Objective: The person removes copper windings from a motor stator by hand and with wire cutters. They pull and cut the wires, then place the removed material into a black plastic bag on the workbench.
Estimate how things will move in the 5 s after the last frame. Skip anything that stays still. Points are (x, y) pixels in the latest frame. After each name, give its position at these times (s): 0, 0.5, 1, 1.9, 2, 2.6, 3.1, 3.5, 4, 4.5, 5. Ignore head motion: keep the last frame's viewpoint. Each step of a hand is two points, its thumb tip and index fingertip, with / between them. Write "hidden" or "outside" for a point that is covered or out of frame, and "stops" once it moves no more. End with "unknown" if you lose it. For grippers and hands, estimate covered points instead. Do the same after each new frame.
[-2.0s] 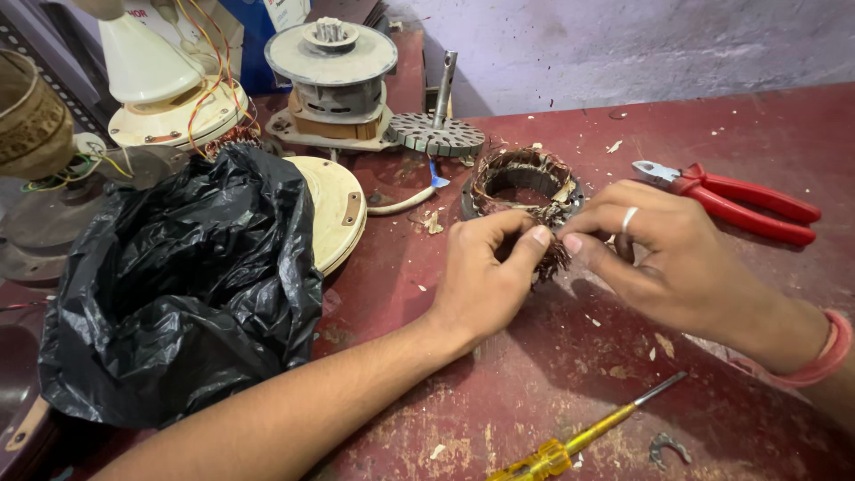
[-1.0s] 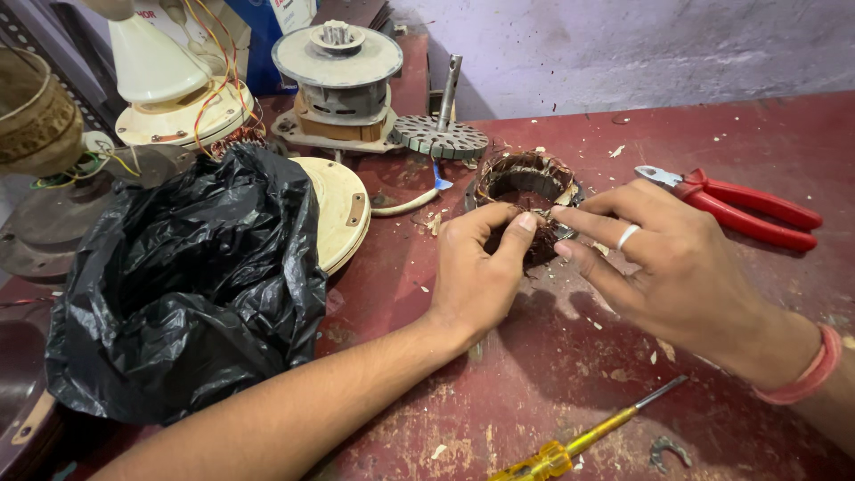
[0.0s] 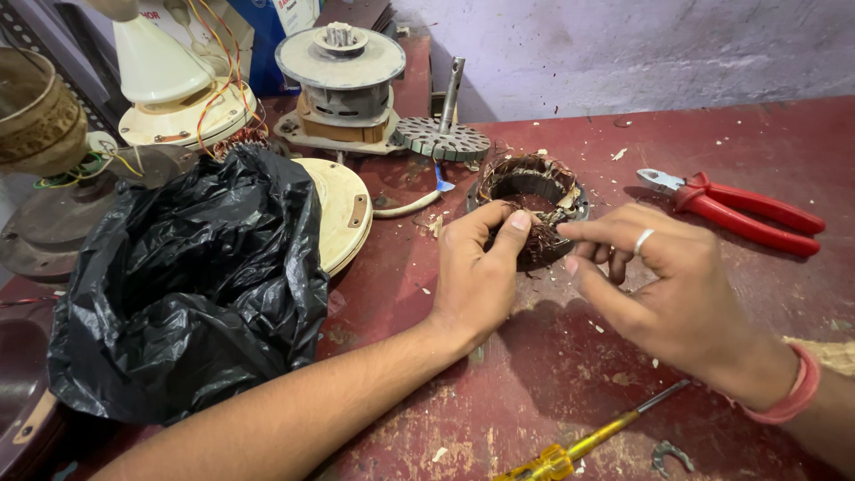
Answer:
bundle of cut copper wires: (540, 239) (540, 245) (548, 250) (551, 259) (550, 261) (554, 253) (556, 258) (556, 257) (557, 256) (563, 257) (556, 253)
left hand: (522, 213)/(522, 246) (523, 218)/(546, 230) (538, 224)/(551, 233) (546, 225)/(546, 233) (548, 228)/(550, 238) (523, 207)/(535, 233) (553, 232)/(559, 224) (549, 234)/(556, 240) (551, 231)/(548, 242) (554, 243)/(556, 238) (546, 238)/(552, 235)
right hand: (578, 265)/(563, 229) (593, 241)/(582, 206) (574, 256)/(566, 232) (569, 252)/(564, 244) (565, 256)/(563, 246) (573, 249)/(566, 252) (574, 250)/(568, 232) (573, 254)/(573, 219) (572, 252)/(566, 208) (574, 245)/(572, 227) (579, 247)/(564, 221)

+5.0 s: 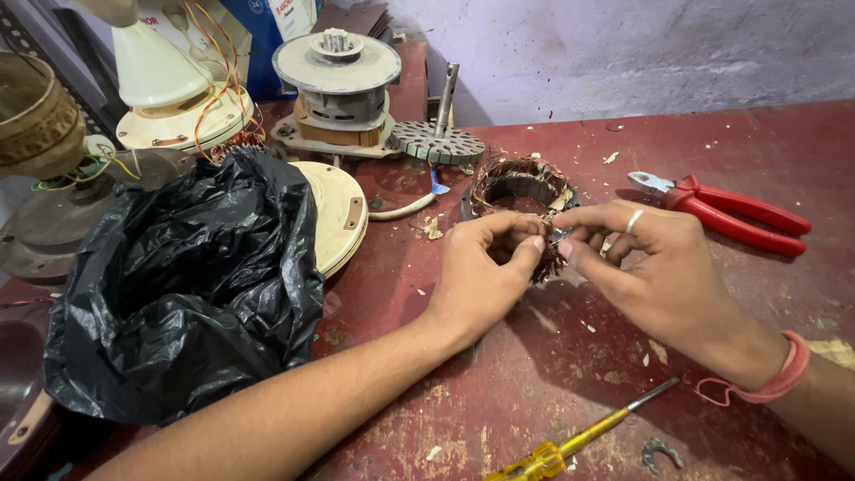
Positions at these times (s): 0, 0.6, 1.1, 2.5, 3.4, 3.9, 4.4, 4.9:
left hand: (539, 240)/(545, 237) (534, 235)/(539, 230) (535, 236)/(537, 234) (546, 241)/(545, 240) (547, 240)/(539, 246) (551, 249)/(541, 247) (556, 255)/(552, 257) (561, 253)/(556, 253)
right hand: (572, 248)/(557, 223) (565, 258)/(552, 225) (563, 251)/(559, 227) (567, 255)/(569, 242) (567, 248)/(563, 224) (571, 255)/(572, 239) (594, 244)/(573, 225) (582, 266)/(574, 248)

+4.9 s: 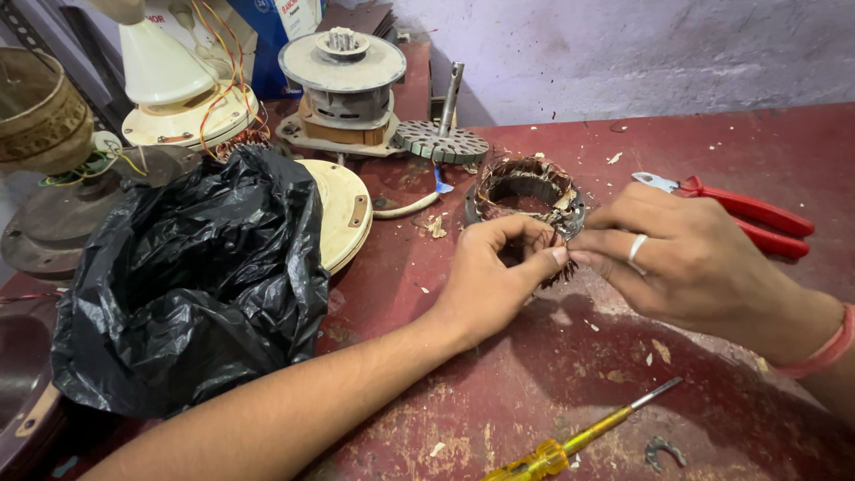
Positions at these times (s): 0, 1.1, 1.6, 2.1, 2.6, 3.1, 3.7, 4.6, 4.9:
left hand: (564, 253)/(559, 253) (572, 267)/(568, 254) (551, 249)/(549, 252) (558, 253)/(554, 253) (549, 241)/(545, 247) (548, 242)/(545, 249) (548, 241)/(546, 250) (549, 258)/(544, 258) (555, 256)/(556, 253)
right hand: (586, 266)/(577, 248) (592, 257)/(586, 280) (582, 258)/(569, 245) (578, 255)/(572, 260) (571, 261)/(564, 234) (578, 249)/(572, 226) (585, 253)/(559, 237) (576, 267)/(573, 247) (584, 263)/(585, 256)

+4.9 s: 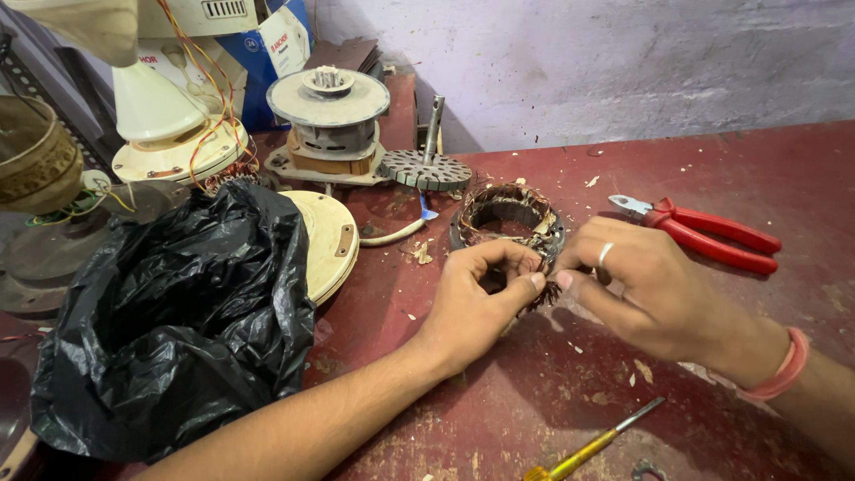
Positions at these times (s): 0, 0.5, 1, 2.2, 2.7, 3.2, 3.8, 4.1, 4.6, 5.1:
bundle of cut copper wires: (546, 286) (542, 290) (547, 300) (541, 286) (562, 294) (544, 286) (541, 282) (555, 285) (544, 280) (527, 267)
left hand: (541, 278)/(542, 275) (540, 273)/(540, 277) (547, 284)/(541, 285) (537, 271)/(534, 269) (554, 289)/(553, 280) (540, 272)/(537, 268) (539, 268)/(533, 266) (543, 272)/(539, 268) (538, 264)/(534, 264) (516, 245)/(514, 251)
right hand: (569, 285)/(569, 277) (558, 283)/(546, 269) (576, 292)/(563, 275) (567, 291)/(549, 267) (561, 271)/(578, 295) (570, 286)/(556, 268) (582, 282)/(570, 264) (563, 260)/(561, 273) (562, 272)/(573, 266) (555, 294)/(541, 241)

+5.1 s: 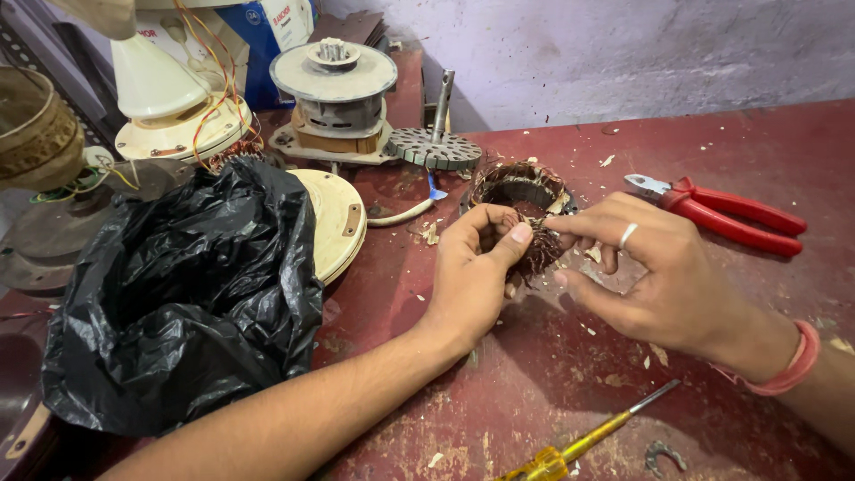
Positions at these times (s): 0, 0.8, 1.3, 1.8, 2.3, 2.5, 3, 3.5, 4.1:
bundle of cut copper wires: (537, 249) (517, 244) (524, 247) (538, 244) (542, 250) (553, 255) stops
left hand: (526, 226)/(524, 232) (499, 210)/(504, 218) (496, 226)/(518, 221) (519, 221)/(536, 212) (533, 234)/(549, 235) (544, 241)/(550, 245) (550, 244)/(550, 240) (545, 236)/(547, 238) (541, 236)/(547, 240)
right hand: (565, 276)/(553, 222) (550, 295)/(529, 236) (547, 261)/(544, 232) (569, 243)/(565, 230) (561, 256)/(557, 243) (570, 240)/(568, 196) (575, 246)/(575, 235) (577, 254)/(561, 210) (583, 253)/(566, 225)

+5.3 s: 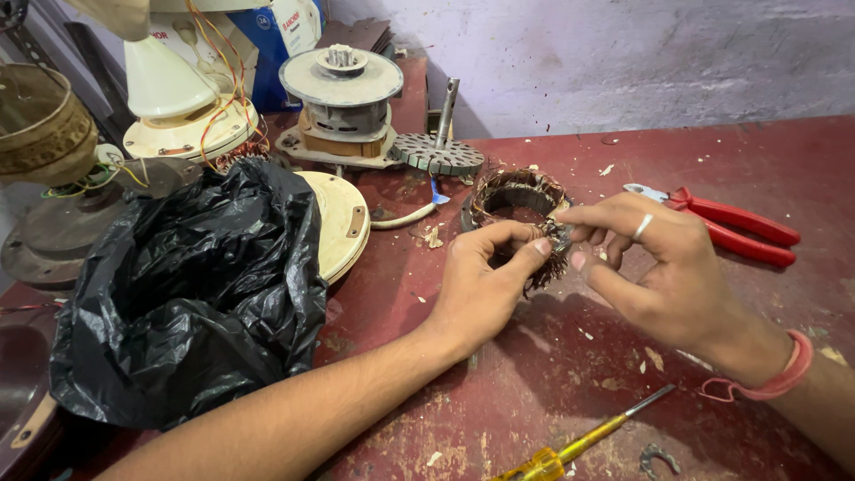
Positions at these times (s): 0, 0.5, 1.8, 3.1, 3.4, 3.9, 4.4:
right hand: (582, 259)/(564, 216) (579, 260)/(566, 235) (574, 268)/(557, 223) (577, 261)/(564, 230) (579, 266)/(562, 227) (575, 268)/(550, 233) (582, 261)/(561, 224)

